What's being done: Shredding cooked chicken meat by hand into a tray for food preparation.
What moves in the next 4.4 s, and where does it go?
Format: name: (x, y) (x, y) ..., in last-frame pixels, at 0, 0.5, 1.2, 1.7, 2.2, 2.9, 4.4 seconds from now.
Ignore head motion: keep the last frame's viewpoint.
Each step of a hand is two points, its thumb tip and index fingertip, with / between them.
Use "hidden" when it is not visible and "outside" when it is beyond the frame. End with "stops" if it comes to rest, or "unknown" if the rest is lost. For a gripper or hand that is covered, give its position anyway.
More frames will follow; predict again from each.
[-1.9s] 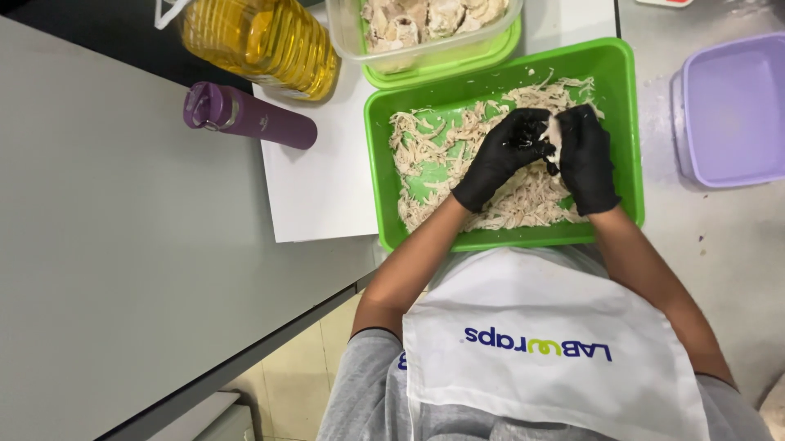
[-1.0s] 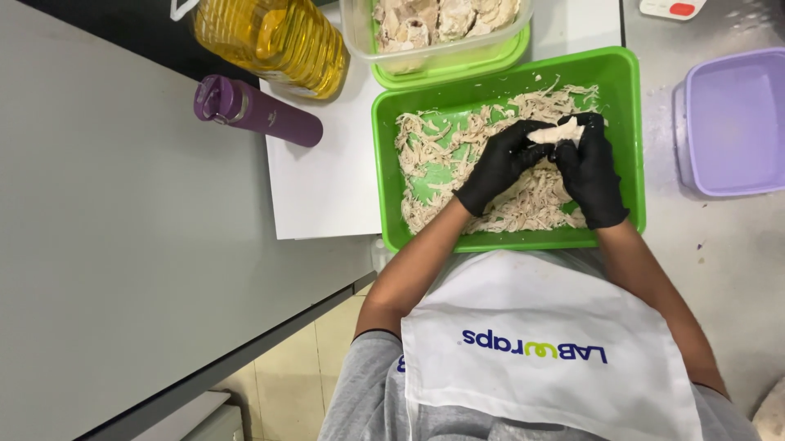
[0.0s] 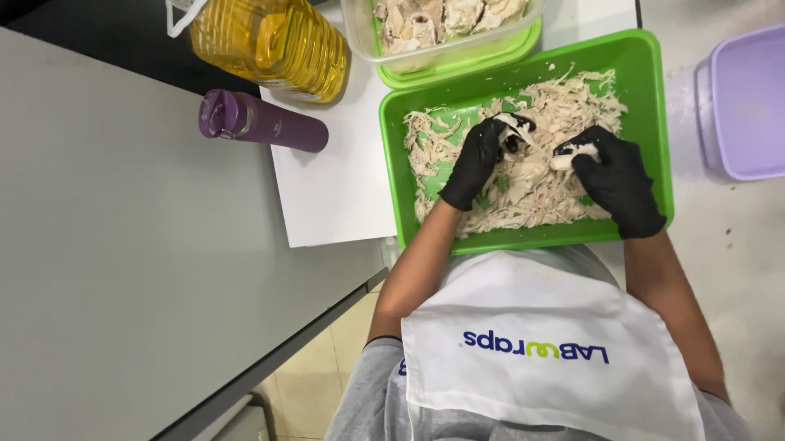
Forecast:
cooked chicken piece: (577, 154) (543, 141) (600, 135) (575, 123) (563, 134) (599, 154) (616, 151)
left hand: (497, 122)/(514, 123) (520, 151)/(532, 147) (519, 153)/(538, 103) (566, 144)/(564, 119) (563, 147)/(558, 132) (463, 120)/(465, 106) (483, 112)/(481, 101)
right hand: (577, 159)/(568, 148) (536, 157)/(537, 140) (571, 138)/(579, 132) (579, 127)/(590, 101) (567, 140)/(565, 124) (595, 164)/(591, 145) (608, 165)/(606, 131)

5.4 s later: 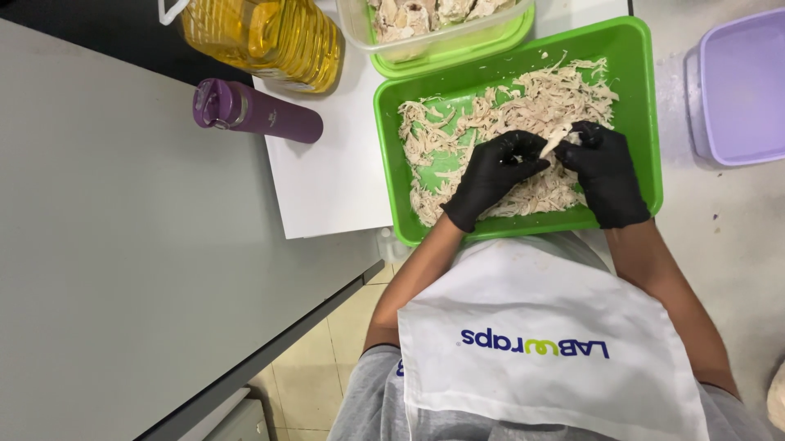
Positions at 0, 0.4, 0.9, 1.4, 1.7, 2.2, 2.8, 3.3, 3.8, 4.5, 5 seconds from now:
cooked chicken piece: (558, 137) (559, 141) (578, 164) (564, 136) (587, 134) (545, 132) (550, 139) (543, 140) (531, 144) (518, 176) (532, 147)
small chicken scrap: hidden hidden hidden hidden hidden hidden hidden hidden hidden (339, 159) (353, 170)
left hand: (547, 168)/(539, 149) (535, 159)/(536, 145) (492, 125)/(489, 112) (542, 146)/(542, 129) (485, 129)/(486, 114) (538, 151)/(536, 124) (518, 141)/(529, 119) (519, 146)/(525, 127) (515, 146)/(517, 133) (339, 160)/(332, 155) (476, 162)/(474, 134)
right hand: (561, 149)/(558, 136) (553, 156)/(553, 141) (564, 185)/(566, 168) (574, 132)/(573, 133) (588, 138)/(584, 105) (549, 141)/(557, 127) (562, 145)/(572, 132) (549, 149)/(552, 125) (530, 153)/(534, 142) (523, 166)/(527, 149) (534, 149)/(544, 132)

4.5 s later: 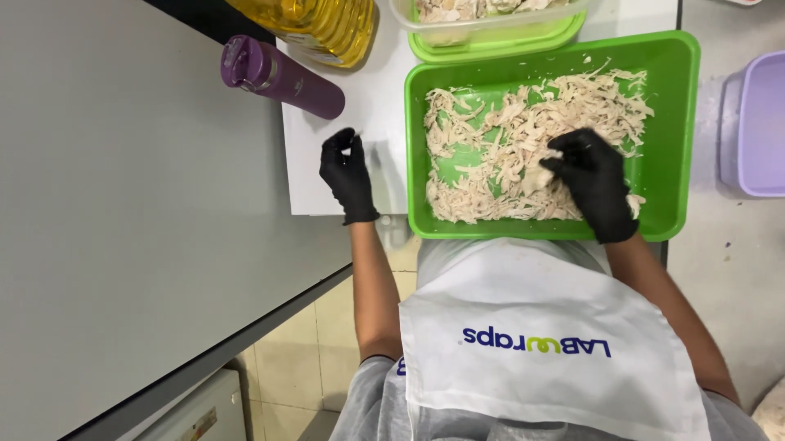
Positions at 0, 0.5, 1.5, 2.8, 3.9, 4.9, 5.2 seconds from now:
cooked chicken piece: (540, 174) (558, 146) (575, 146) (545, 138) (557, 123) hidden hidden
small chicken scrap: (357, 137) (372, 151) stops
left hand: (356, 139)/(349, 133) (500, 154)/(502, 125) (542, 135)/(544, 125) (528, 144)/(534, 131) (541, 135)/(543, 117) (470, 124)/(473, 121) (526, 176)/(530, 152)
right hand: (546, 165)/(553, 147) (559, 148)/(572, 132) (586, 157)/(595, 140) (554, 147)/(555, 130) (560, 129)/(558, 114) (564, 186)/(559, 158) (552, 188)/(551, 163)

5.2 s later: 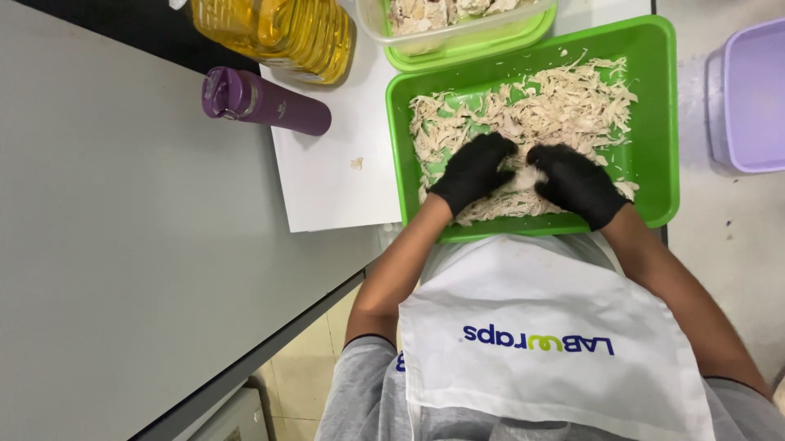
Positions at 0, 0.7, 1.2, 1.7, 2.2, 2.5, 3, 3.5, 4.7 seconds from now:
large cooked chicken chunk: (525, 175) (531, 143) (546, 125) (541, 131) (544, 138) (535, 131) (535, 137) (532, 137) (531, 130)
left hand: (512, 174)/(514, 150) (524, 127)/(515, 118) (527, 129)/(534, 111) (531, 136)/(541, 113) (540, 137)/(547, 126) (529, 129)/(523, 122) (539, 142)/(542, 121) (543, 149)/(541, 127) (540, 144)/(535, 129)
right hand: (539, 183)/(536, 159) (537, 159)/(544, 147) (563, 131)/(567, 103) (551, 138)/(562, 124) (564, 129)/(560, 124) (562, 146)/(567, 128) (557, 147)/(567, 133) (556, 145)/(569, 128) (551, 145)/(552, 122)

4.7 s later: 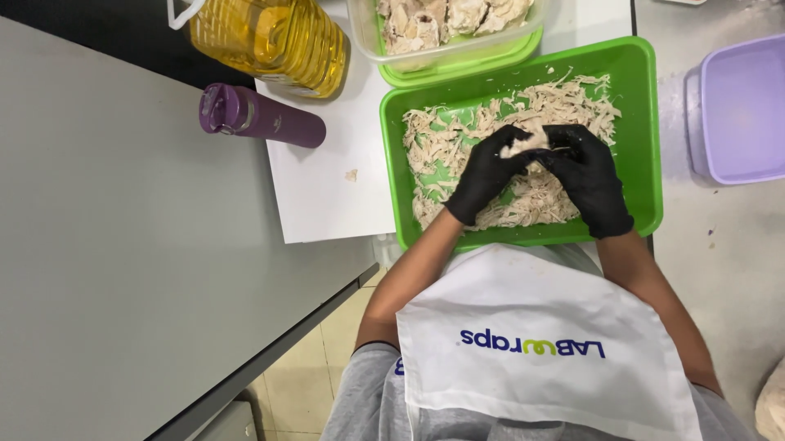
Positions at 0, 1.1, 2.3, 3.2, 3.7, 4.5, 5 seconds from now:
large cooked chicken chunk: (525, 143) (513, 142) (516, 150) (524, 151) (527, 155) (523, 149) (509, 150)
left hand: (534, 156)/(529, 142) (516, 146)/(521, 135) (518, 133)/(520, 126) (529, 151)/(521, 132) (538, 157)/(533, 144) (529, 155)/(525, 152) (519, 142)/(530, 127)
right hand: (544, 158)/(545, 136) (547, 156)/(551, 137) (539, 155)/(542, 143) (548, 167)/(553, 153) (553, 153)/(559, 141) (541, 166)/(551, 150) (569, 147)/(576, 132)

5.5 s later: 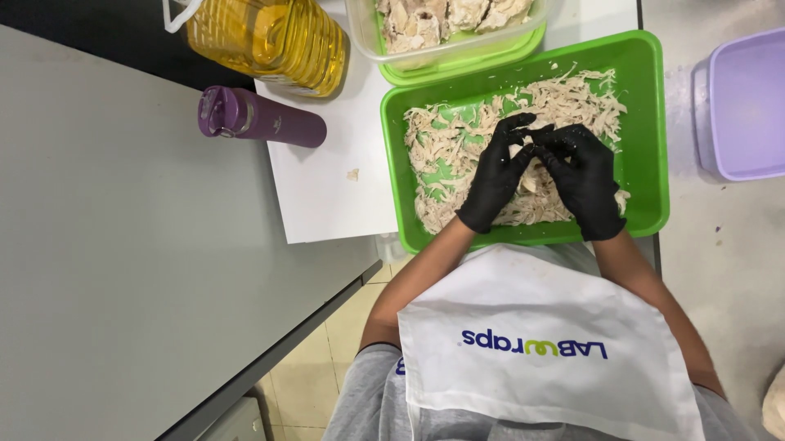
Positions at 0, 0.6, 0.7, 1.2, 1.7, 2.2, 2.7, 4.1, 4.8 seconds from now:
large cooked chicken chunk: (524, 153) (502, 139) (510, 145) (529, 143) (534, 143) (524, 137) (480, 126) (541, 147) (536, 155)
left hand: (535, 150)/(531, 117) (510, 135)/(496, 93) (514, 132)/(508, 90) (536, 151)/(534, 120) (548, 153)/(548, 136) (531, 141)/(529, 128) (502, 121)/(496, 109) (538, 159)/(542, 138) (528, 150)/(536, 140)
right hand: (540, 153)/(543, 136) (555, 176)/(554, 162) (556, 160)/(552, 146) (555, 155)/(553, 143) (560, 152)/(566, 140) (576, 144)/(583, 132) (551, 169)/(562, 146) (546, 162)/(555, 147) (534, 171)/(549, 154)

